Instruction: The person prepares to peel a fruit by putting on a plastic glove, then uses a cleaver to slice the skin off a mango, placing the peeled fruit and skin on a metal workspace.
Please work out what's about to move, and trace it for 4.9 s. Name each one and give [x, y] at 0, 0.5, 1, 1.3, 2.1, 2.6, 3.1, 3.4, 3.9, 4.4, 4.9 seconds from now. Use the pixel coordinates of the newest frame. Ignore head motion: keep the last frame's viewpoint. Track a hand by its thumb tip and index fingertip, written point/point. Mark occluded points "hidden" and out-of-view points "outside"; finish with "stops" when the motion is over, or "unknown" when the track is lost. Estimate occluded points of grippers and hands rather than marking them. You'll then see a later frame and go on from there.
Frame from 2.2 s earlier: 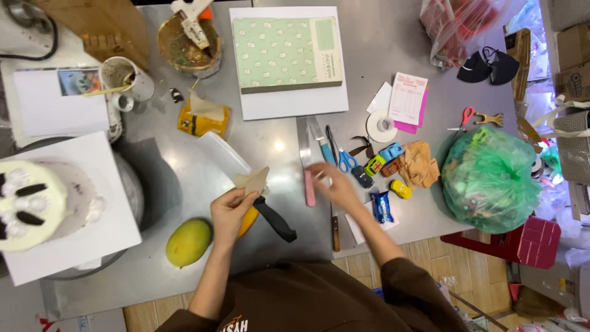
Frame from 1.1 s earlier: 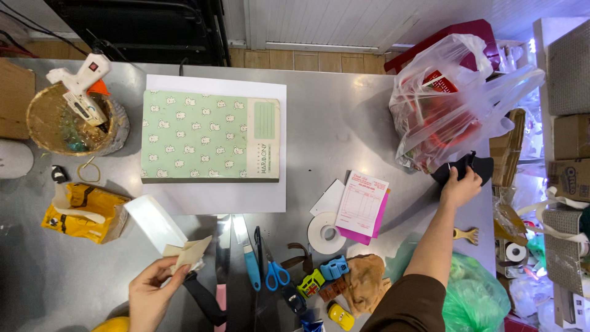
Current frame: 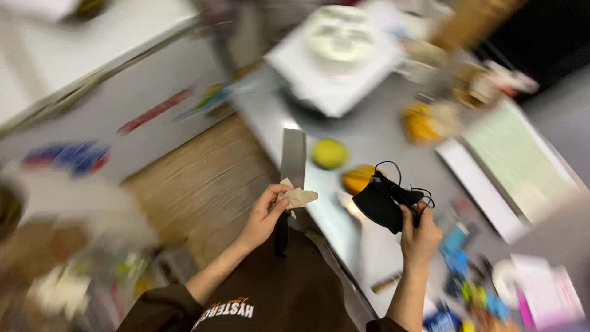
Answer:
cleaver with black handle: [290, 183] [136, 291] [120, 331] [130, 326] [250, 192] [305, 158] [293, 170] [349, 174] [373, 182] [433, 279] [462, 260]
beige paper tissue: [297, 196] [120, 308] outside outside [248, 208] [306, 177] [266, 56] [327, 165] [394, 201] [421, 135] [410, 131]
black face mask: [387, 203] [186, 236] outside outside hidden hidden hidden hidden hidden hidden hidden
ripe yellow mango: [360, 179] [360, 179] [360, 179] [360, 179] [360, 179] [360, 179] [360, 179] [360, 179] [360, 179] [360, 179] [358, 203]
left hand: [286, 203]/[289, 193] [140, 301]/[140, 291] outside outside [256, 211]/[243, 191] [308, 183]/[310, 175] [276, 67]/[277, 64] [323, 170]/[326, 162] [381, 199]/[377, 196] [403, 170]/[411, 138] [375, 202]/[378, 201]
right hand: [406, 209]/[417, 205] [206, 219]/[196, 206] outside outside [256, 236]/[260, 236] [293, 203]/[304, 199] [286, 209]/[294, 207] [313, 198]/[319, 191] [338, 224]/[340, 222] [396, 275]/[400, 278] [434, 269]/[482, 282]

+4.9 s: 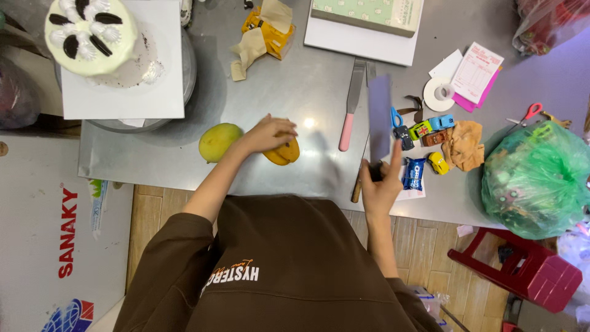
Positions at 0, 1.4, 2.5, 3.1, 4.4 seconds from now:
cleaver with black handle: [379, 135] [340, 149] [290, 176] [295, 188] [297, 213]
ripe yellow mango: [281, 148] [298, 135] [298, 136] [297, 145] [284, 152]
left hand: [289, 138]/[292, 132] [285, 124]/[296, 126] [268, 130]/[300, 128] [272, 151]/[304, 127] [236, 134]/[289, 121]
right hand: [365, 161]/[404, 141] [339, 176]/[355, 146] [307, 192]/[319, 166] [318, 203]/[327, 167] [320, 228]/[323, 180]

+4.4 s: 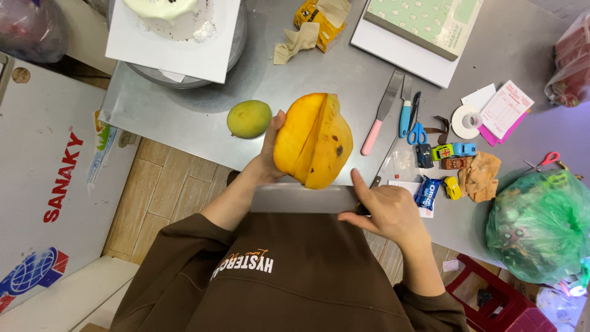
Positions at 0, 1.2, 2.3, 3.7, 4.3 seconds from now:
cleaver with black handle: [321, 199] [336, 176] [343, 157] [335, 157] [328, 159]
ripe yellow mango: [313, 140] [310, 157] [308, 156] [299, 128] [301, 130]
left hand: [277, 111]/[327, 110] [293, 121]/[327, 131] [308, 175]/[305, 134] [301, 131]/[300, 109] [306, 125]/[303, 106]
right hand: [340, 218]/[354, 171] [351, 200]/[368, 153] [355, 177]/[372, 142] [337, 167]/[333, 160] [337, 161]/[332, 171]

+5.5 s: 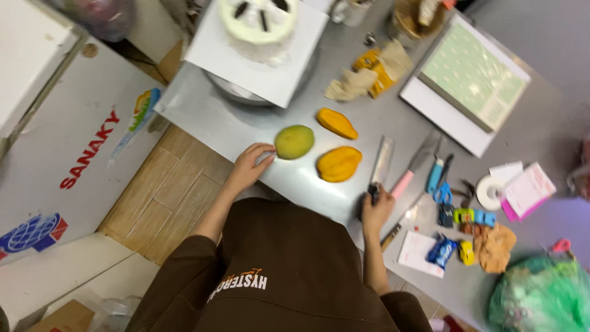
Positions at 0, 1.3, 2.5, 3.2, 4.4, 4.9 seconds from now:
left hand: [271, 157]/[273, 149] outside outside outside outside [25, 24]/[23, 14]
right hand: [368, 194]/[381, 184] outside outside outside outside outside

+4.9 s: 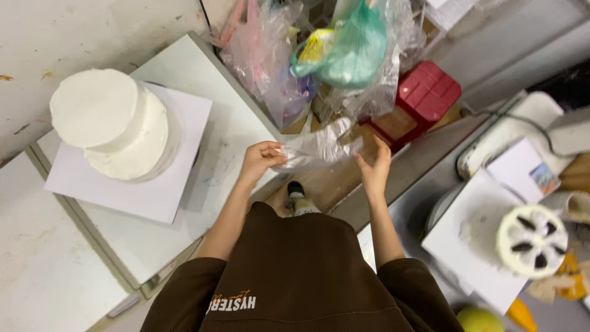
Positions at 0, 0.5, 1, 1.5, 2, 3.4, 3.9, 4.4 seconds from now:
left hand: [282, 158]/[282, 147] [287, 251]/[285, 240] [327, 279]/[333, 271] [309, 305]/[324, 265] outside outside outside outside
right hand: [358, 154]/[376, 137] [297, 255]/[296, 256] [348, 302]/[351, 307] outside outside outside unknown

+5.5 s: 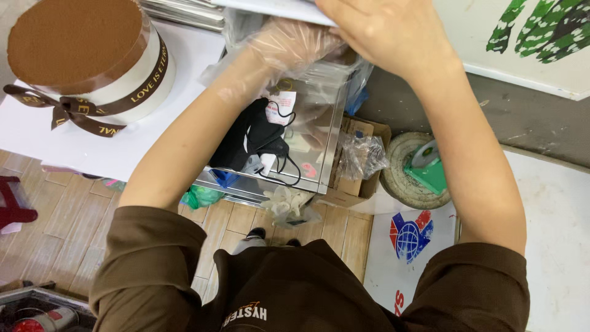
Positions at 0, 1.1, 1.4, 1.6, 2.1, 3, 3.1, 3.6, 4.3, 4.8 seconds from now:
square silver cake board: hidden [298, 54] [327, 126] [344, 220] [443, 314] outside outside outside outside outside
stack of white cake boards: [295, 9] [312, 27] [311, 52] [318, 80] [346, 117] hidden hidden hidden hidden hidden
left hand: [334, 35]/[352, 13] [323, 62]/[325, 54] [369, 155]/[373, 134] [358, 283]/[369, 245] outside outside outside outside outside outside
right hand: [347, 20]/outside [347, 36]/[331, 19] [330, 79]/[319, 45] [331, 124]/[317, 84] outside/[552, 242] outside outside outside outside outside

